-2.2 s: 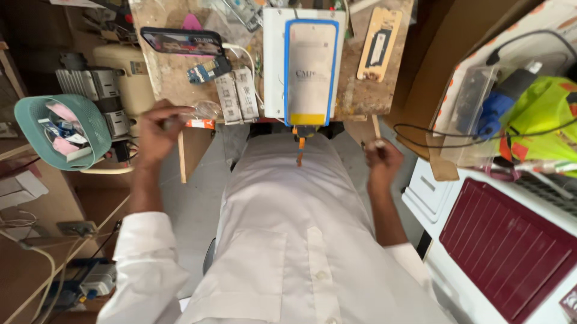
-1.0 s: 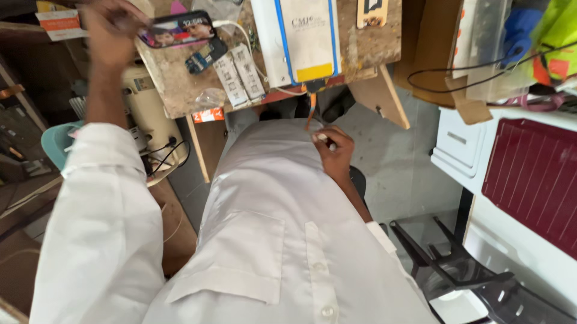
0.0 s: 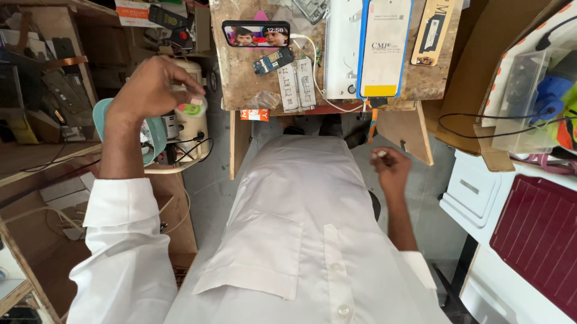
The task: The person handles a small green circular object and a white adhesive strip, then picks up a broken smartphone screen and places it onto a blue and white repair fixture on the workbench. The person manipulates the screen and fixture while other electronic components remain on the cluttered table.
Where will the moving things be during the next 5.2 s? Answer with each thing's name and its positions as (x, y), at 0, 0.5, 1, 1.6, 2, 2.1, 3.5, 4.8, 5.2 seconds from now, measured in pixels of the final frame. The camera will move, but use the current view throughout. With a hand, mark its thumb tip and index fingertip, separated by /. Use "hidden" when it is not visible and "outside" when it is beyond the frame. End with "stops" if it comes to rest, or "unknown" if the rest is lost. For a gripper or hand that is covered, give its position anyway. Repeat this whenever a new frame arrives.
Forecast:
small round green spool: (190, 103) outside outside outside outside stops
small white strip: (380, 154) (313, 142) hidden hidden hidden hidden hidden hidden hidden
broken smartphone screen: (384, 48) (384, 48) (384, 48) (384, 48) (372, 44) (372, 42) (439, 74) (299, 69) (301, 76)
left hand: (191, 99)/(200, 87) (199, 11)/outside outside outside (257, 50)/(253, 21) (267, 60)/(264, 32) (376, 85)/(387, 59) (314, 79)/(314, 69) (318, 90)/(316, 88)
right hand: (375, 154)/(375, 152) (309, 146)/(307, 140) (307, 26)/(302, 16) (291, 48)/(284, 20) (349, 86)/(396, 51) (349, 86)/(394, 52) (475, 135)/(427, 89) (377, 94)/(403, 61) (375, 103)/(401, 66)

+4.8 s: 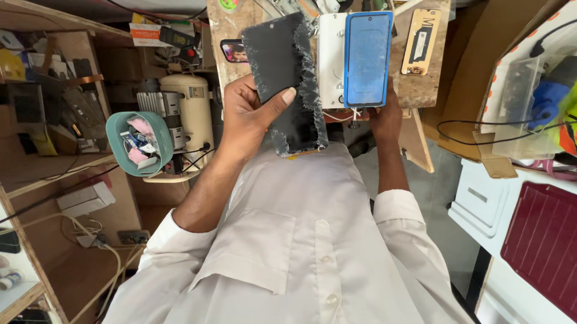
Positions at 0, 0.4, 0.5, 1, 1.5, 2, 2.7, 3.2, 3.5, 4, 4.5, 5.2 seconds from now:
broken smartphone screen: (286, 86) (282, 92) (284, 94) (290, 100) (293, 106) (286, 107) (270, 103) (263, 102) (264, 96) (249, 94) (244, 102) (249, 104)
left hand: (290, 95)/(290, 87) (289, 105)/(287, 104) (288, 108)/(287, 104) (298, 123)/(297, 112) (298, 128)/(294, 122) (290, 130)/(287, 121) (272, 126)/(265, 118) (263, 121)/(253, 119) (266, 119)/(258, 118) (256, 114)/(250, 111) (250, 119)/(248, 113) (254, 122)/(253, 112)
right hand: (368, 107)/(390, 76) (366, 116)/(388, 81) (377, 116)/(394, 82) (355, 97)/(396, 64) (326, 138)/(334, 122) (316, 129)/(317, 126) (299, 129)/(299, 116) (290, 123)/(291, 112) (292, 121)/(295, 112) (306, 120)/(309, 116) (295, 108)/(288, 90) (297, 107)/(298, 102)

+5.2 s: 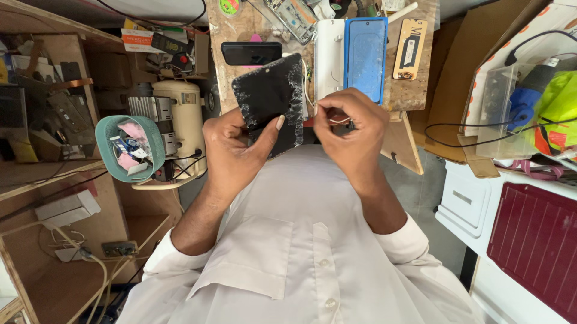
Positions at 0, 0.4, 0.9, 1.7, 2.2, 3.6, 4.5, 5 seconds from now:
broken smartphone screen: (271, 103) (266, 103) (277, 101) (251, 116) (248, 125) (366, 59) (384, 57) (384, 91)
clear glass screen panel: (366, 60) (366, 60) (366, 60) (366, 59) (437, 68) (427, 52) stops
left hand: (279, 120)/(278, 110) (276, 117)/(275, 109) (283, 118)/(279, 113) (260, 127)/(257, 122) (258, 132)/(251, 136) (373, 62)/(351, 52) (382, 43)/(368, 41) (377, 98)/(378, 95)
right hand: (318, 106)/(321, 100) (312, 115)/(310, 96) (311, 114)/(313, 110) (347, 90)/(383, 67) (430, 84)/(441, 75) (380, 101)/(390, 75) (403, 101)/(409, 70) (427, 48)/(411, 35)

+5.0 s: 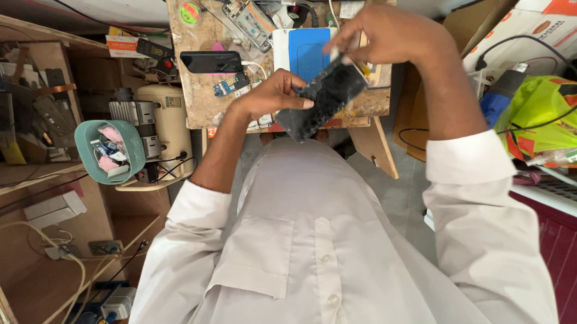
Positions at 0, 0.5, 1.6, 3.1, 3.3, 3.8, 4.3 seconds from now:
broken smartphone screen: (322, 99) (317, 60) (313, 72) (311, 78) stops
wooden pull-out shelf with red mat: (281, 129) (281, 129) (281, 129) (281, 129) (289, 126) (291, 139) (284, 158)
left hand: (307, 106)/(312, 103) (314, 70)/(315, 71) (308, 86)/(291, 55) (291, 87)/(273, 56) (254, 116)/(245, 97) (239, 177)/(235, 162) (272, 211)/(272, 199)
right hand: (346, 58)/(328, 46) (332, 78)/(338, 59) (317, 85)/(336, 61) (361, 98)/(362, 101) (344, 134)/(351, 125) (346, 166)/(348, 137) (349, 198)/(341, 183)

